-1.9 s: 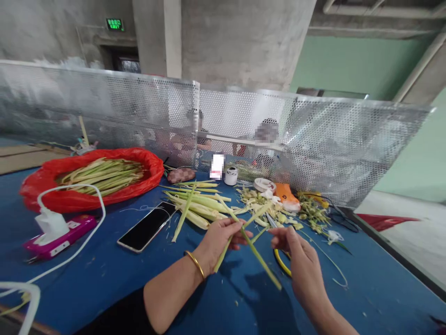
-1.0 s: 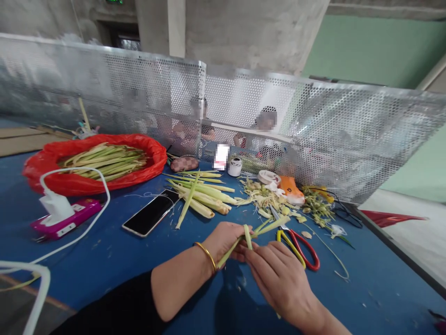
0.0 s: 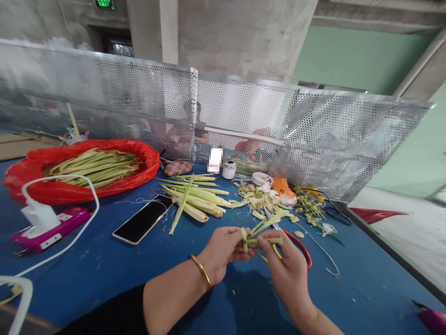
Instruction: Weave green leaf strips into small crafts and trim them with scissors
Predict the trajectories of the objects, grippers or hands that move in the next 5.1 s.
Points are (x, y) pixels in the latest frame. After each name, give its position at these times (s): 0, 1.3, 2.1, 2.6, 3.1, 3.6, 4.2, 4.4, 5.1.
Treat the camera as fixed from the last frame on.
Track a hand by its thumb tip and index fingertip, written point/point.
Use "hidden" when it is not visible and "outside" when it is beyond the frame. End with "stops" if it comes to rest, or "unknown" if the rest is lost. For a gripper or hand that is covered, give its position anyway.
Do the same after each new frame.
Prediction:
woven green leaf strip craft: (245, 241) (245, 228) (255, 241) (250, 229) (247, 230) (251, 233) (253, 241) (259, 250) (267, 269)
left hand: (254, 228)/(254, 238) (248, 230)/(250, 225) (255, 248)/(258, 256) (257, 231)/(255, 236) (252, 231)/(252, 239) (251, 237)/(248, 234) (251, 246)/(254, 248) (259, 256)/(259, 262) (284, 278)/(277, 294)
right hand: (258, 239)/(256, 243) (248, 267)/(243, 235) (263, 228)/(267, 239) (259, 227)/(260, 231) (268, 232)/(262, 232) (257, 234)/(260, 245) (257, 231)/(254, 234) (260, 231)/(263, 240) (260, 234)/(263, 243)

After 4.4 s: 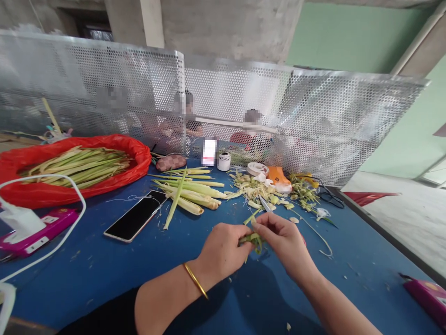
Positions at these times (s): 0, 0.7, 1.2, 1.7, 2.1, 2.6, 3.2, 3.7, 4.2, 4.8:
woven green leaf strip craft: (253, 239) (261, 257) (252, 246) (250, 242) (241, 226) (233, 211) (243, 214) (236, 210) (251, 221) (240, 215)
left hand: (253, 245)/(254, 251) (277, 264)/(271, 279) (264, 244)/(266, 260) (258, 244)/(257, 256) (250, 222)/(249, 233) (243, 208)/(242, 214) (253, 220)/(253, 225) (244, 210)/(241, 206) (253, 220)/(251, 215) (242, 208)/(242, 208)
right hand: (253, 221)/(256, 230) (254, 224)/(257, 232) (264, 212)/(262, 211) (253, 218)/(256, 230) (254, 217)/(253, 228) (245, 230)/(244, 239) (241, 229)/(239, 248) (234, 241)/(233, 263) (237, 233)/(237, 256) (248, 212)/(247, 221)

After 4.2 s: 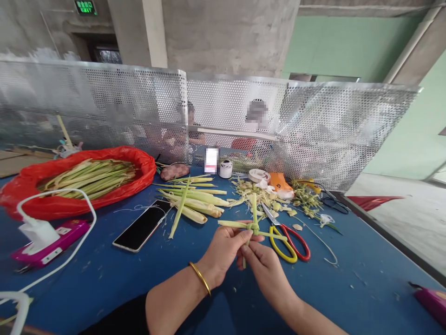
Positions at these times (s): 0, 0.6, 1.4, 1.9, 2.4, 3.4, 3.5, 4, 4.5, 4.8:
woven green leaf strip craft: (254, 229) (243, 223) (242, 242) (246, 248) (249, 259) (250, 254) (251, 255) (248, 262) (242, 234) (242, 241)
left hand: (255, 228)/(254, 223) (245, 216)/(245, 216) (251, 245)/(249, 250) (251, 236)/(254, 254) (258, 260)/(262, 281) (259, 254)/(255, 271) (256, 248)/(253, 267) (261, 277)/(257, 282) (247, 226)/(248, 235) (249, 239)/(254, 246)
right hand: (241, 242)/(241, 265) (250, 221)/(250, 230) (245, 218)/(248, 228) (252, 214)/(253, 206) (241, 228)/(251, 238) (242, 223)/(248, 234) (244, 221)/(249, 232) (240, 239)/(245, 250) (250, 214)/(253, 229) (241, 223)/(252, 237)

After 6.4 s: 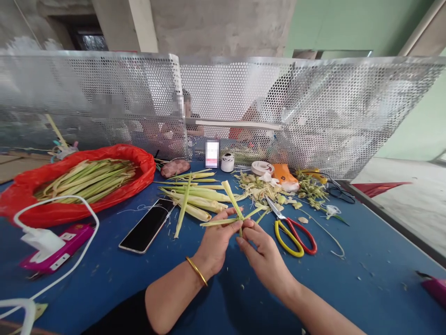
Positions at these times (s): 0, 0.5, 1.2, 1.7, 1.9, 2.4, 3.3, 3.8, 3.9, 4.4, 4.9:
woven green leaf strip craft: (241, 220) (237, 215) (238, 223) (236, 221) (243, 233) (249, 237) (254, 246) (242, 226) (241, 224) (240, 221) (242, 226)
left hand: (245, 220)/(242, 211) (236, 210)/(239, 213) (246, 220)/(240, 217) (241, 213)/(243, 218) (249, 222)/(248, 233) (258, 241)/(257, 246) (256, 250)/(245, 263) (244, 219)/(249, 225) (242, 217)/(247, 222) (240, 227)/(241, 219) (240, 221)/(247, 220)
right hand: (239, 234)/(248, 251) (252, 223)/(252, 222) (245, 239)/(252, 257) (245, 229)/(251, 249) (253, 214)/(253, 226) (253, 216)/(255, 228) (252, 226)/(258, 240) (270, 207)/(269, 205) (257, 213)/(252, 216) (250, 225)/(247, 233) (251, 221)/(244, 221)

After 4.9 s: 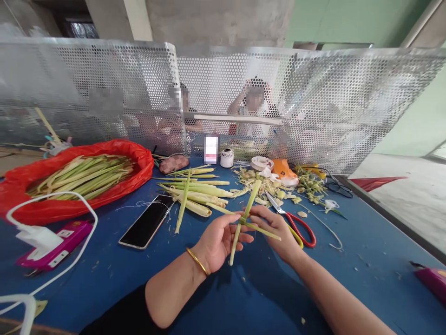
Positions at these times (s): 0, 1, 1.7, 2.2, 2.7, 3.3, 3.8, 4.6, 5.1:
woven green leaf strip craft: (242, 221) (236, 208) (238, 214) (239, 219) (240, 220) (247, 233) (238, 219) (234, 211) (236, 212)
left hand: (241, 216)/(248, 215) (242, 209)/(244, 204) (243, 217)/(244, 210) (247, 218)/(243, 219) (244, 223)/(247, 218) (253, 229)/(257, 238) (244, 212)/(245, 219) (232, 208)/(235, 208) (235, 209)/(240, 209)
right hand: (251, 216)/(244, 216) (247, 217)/(245, 223) (240, 230)/(242, 244) (246, 225)/(250, 238) (248, 220)/(251, 230) (250, 217)/(250, 230) (245, 218)/(238, 220) (247, 218)/(241, 219) (244, 223)/(244, 227)

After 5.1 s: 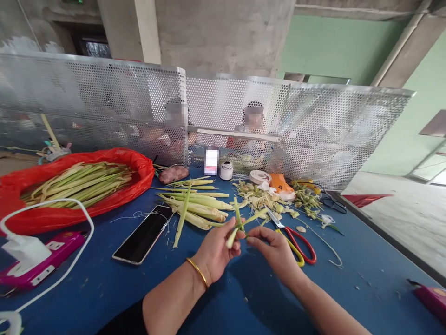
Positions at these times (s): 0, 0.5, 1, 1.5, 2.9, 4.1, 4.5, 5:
woven green leaf strip craft: (239, 225) (239, 223) (242, 221) (237, 226) (248, 232) (243, 226) stops
left hand: (238, 221)/(242, 222) (248, 230)/(245, 236) (248, 235)/(246, 235) (241, 240)/(244, 248) (251, 237)/(248, 247) (247, 236)/(246, 242) (245, 240)/(244, 248) (249, 236)/(246, 244)

